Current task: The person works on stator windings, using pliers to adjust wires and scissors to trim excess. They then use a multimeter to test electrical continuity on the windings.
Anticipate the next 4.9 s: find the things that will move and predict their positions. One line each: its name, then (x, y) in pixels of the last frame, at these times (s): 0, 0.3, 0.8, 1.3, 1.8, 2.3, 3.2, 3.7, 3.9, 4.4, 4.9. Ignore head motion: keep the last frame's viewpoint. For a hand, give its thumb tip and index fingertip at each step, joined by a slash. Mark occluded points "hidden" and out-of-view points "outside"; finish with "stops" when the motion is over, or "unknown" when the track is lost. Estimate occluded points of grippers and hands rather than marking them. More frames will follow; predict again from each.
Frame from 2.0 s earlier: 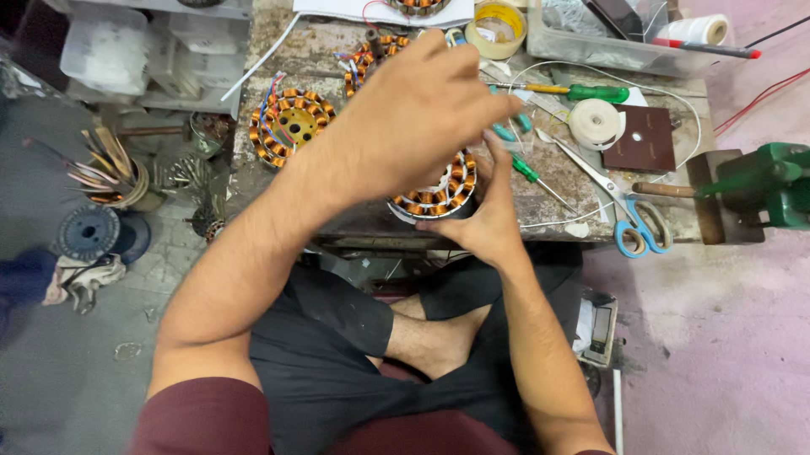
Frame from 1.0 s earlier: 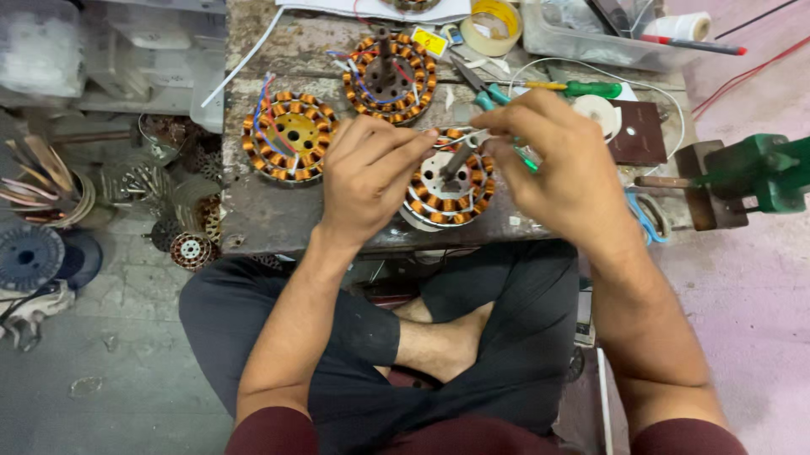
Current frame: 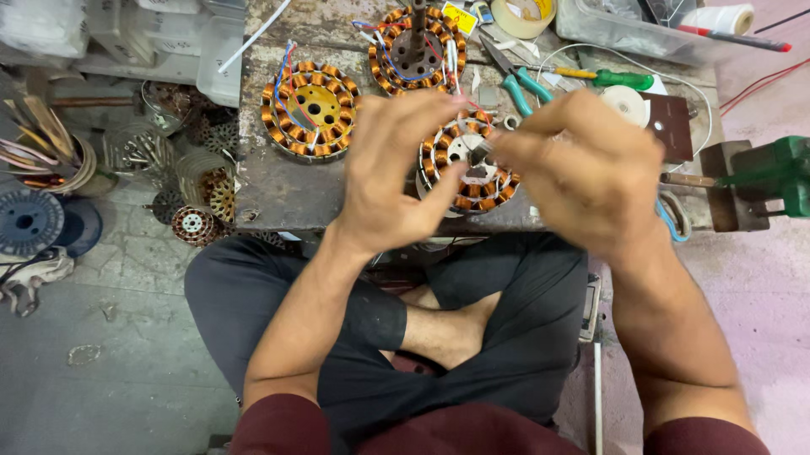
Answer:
left hand: (449, 165)/(446, 118) (467, 180)/(479, 157) (459, 186)/(473, 171) (453, 148)/(451, 145) (456, 163)/(463, 152) (455, 162)/(448, 156) (451, 150)/(451, 147) (469, 162)/(472, 155) (462, 161)/(460, 152) (450, 152)/(444, 147) (476, 183)/(476, 170)
right hand: (509, 153)/(507, 135) (494, 177)/(491, 169) (529, 204)/(527, 206) (467, 211)/(479, 192) (496, 230)/(474, 211) (509, 106)/(521, 63) (502, 116)/(497, 70) (491, 110)/(498, 51) (513, 72)/(496, 48) (520, 155)/(519, 153) (521, 189)/(497, 172)

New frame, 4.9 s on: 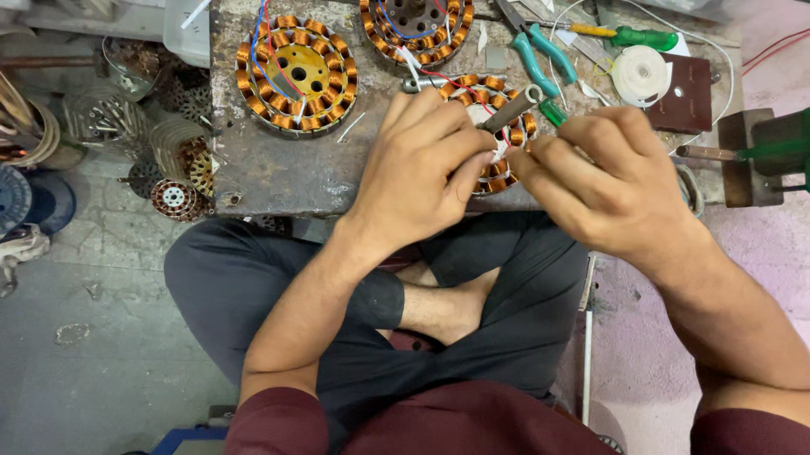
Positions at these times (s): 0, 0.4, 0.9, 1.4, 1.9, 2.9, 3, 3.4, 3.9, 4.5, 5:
copper-wound stator with white hub and steel shaft: (482, 133) (484, 135) (485, 133) (477, 135) (469, 130) (458, 131) (457, 132) stops
left hand: (487, 161)/(488, 146) (495, 171)/(495, 158) (498, 170)/(494, 162) (498, 172)/(496, 157) (489, 170)/(489, 150) (484, 171)/(482, 158) (483, 166)/(483, 154) (484, 162)/(477, 154) stops
right hand: (540, 169)/(514, 150) (531, 161)/(532, 149) (525, 151)/(532, 145) (528, 170)/(529, 167) (535, 192)/(505, 162) (515, 148)/(517, 140) (522, 148)/(529, 139) (515, 180)/(509, 173) (514, 168)/(518, 166) (512, 172)/(514, 171) (515, 168)/(512, 163)

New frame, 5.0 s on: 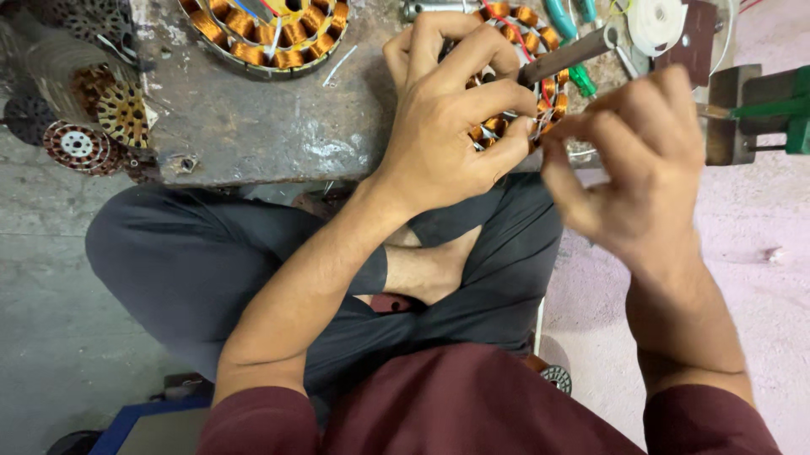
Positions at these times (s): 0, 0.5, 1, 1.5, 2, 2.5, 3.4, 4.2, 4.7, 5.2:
copper-wound stator with white hub and steel shaft: (500, 80) (503, 76) (506, 72) (516, 71) (520, 74) (517, 72) (516, 70) (511, 72) (511, 73) (516, 77)
left hand: (527, 125)/(527, 111) (538, 127)/(543, 115) (535, 128)/(541, 113) (539, 127)/(544, 114) (546, 130)/(546, 116) (547, 130)/(544, 114) (545, 129)/(549, 115) (542, 128)/(545, 114) (541, 128)/(543, 111) (545, 133)/(544, 121)
right hand: (558, 133)/(564, 128) (571, 110)/(581, 106) (568, 106)/(578, 102) (570, 112)/(581, 108) (569, 123)/(582, 120) (575, 111)/(588, 102) (574, 108)/(589, 101) (574, 108)/(588, 108) (565, 112)/(582, 114) (574, 109)/(591, 97)

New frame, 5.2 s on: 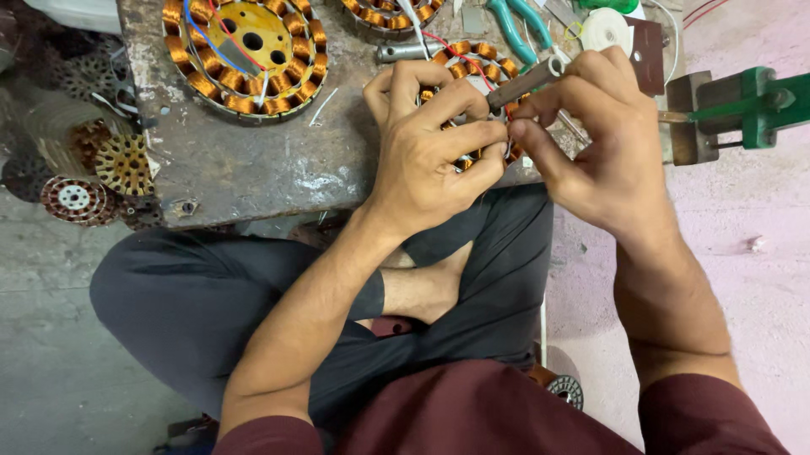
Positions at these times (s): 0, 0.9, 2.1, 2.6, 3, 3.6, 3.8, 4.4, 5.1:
copper-wound stator with white hub and steel shaft: (470, 105) (491, 112) (516, 107) stops
blue-handled scissors: (570, 124) (685, 199) (611, 152) (617, 111) stops
left hand: (501, 149)/(499, 140) (502, 142)/(499, 135) (495, 120)/(493, 98) (431, 68)/outside (471, 71)/outside (477, 73)/outside (480, 67)/(461, 1) (513, 153)/(575, 122) (536, 174)/(582, 133)
right hand: (525, 126)/(536, 115) (668, 252)/(634, 224) (595, 201)/(608, 188) (614, 128)/(621, 105) (502, 28)/outside outside outside (595, 128)/(620, 124) (568, 143)/(587, 145)

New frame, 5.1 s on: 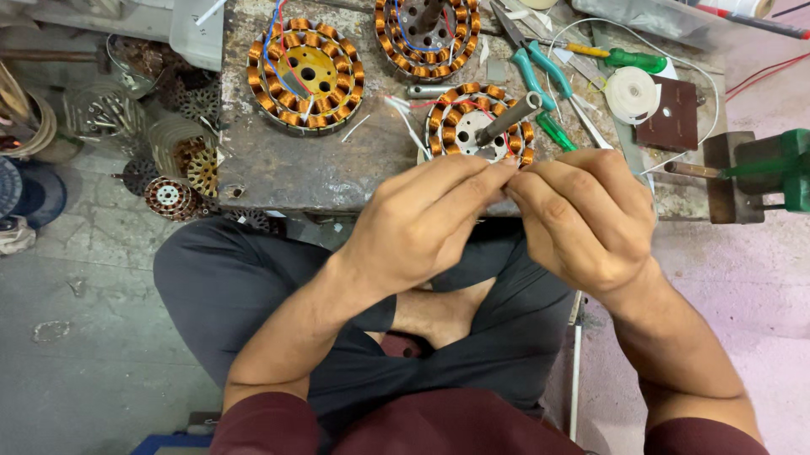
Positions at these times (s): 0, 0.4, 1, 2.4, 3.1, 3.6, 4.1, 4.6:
left hand: (484, 196)/(514, 161) (469, 192)/(497, 164) (470, 161)/(484, 139) (498, 196)/(495, 187) (498, 192)/(489, 182) (494, 189)/(487, 180) (492, 188)/(484, 179) (486, 188)/(487, 179)
right hand: (517, 173)/(520, 172) (527, 178)/(544, 177) (532, 240)/(530, 220) (520, 177)/(529, 171) (525, 205)/(512, 189) (550, 210)/(520, 186) (522, 189)/(522, 178) (509, 202)/(512, 194)

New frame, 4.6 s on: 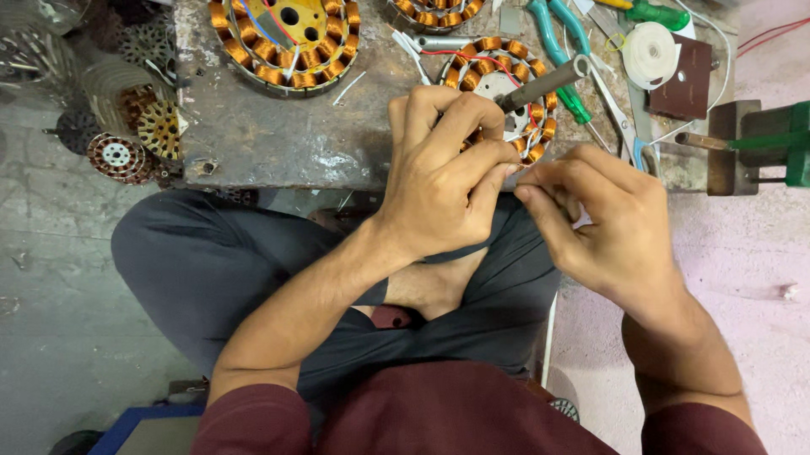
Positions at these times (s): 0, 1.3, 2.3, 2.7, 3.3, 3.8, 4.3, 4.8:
right hand: (526, 186)/(532, 178) (531, 153)/(545, 152) (535, 158)/(543, 150) (537, 155)/(547, 147) (535, 149)/(546, 138) (536, 154)/(548, 148) (542, 158)/(552, 154) (535, 170)/(548, 168)

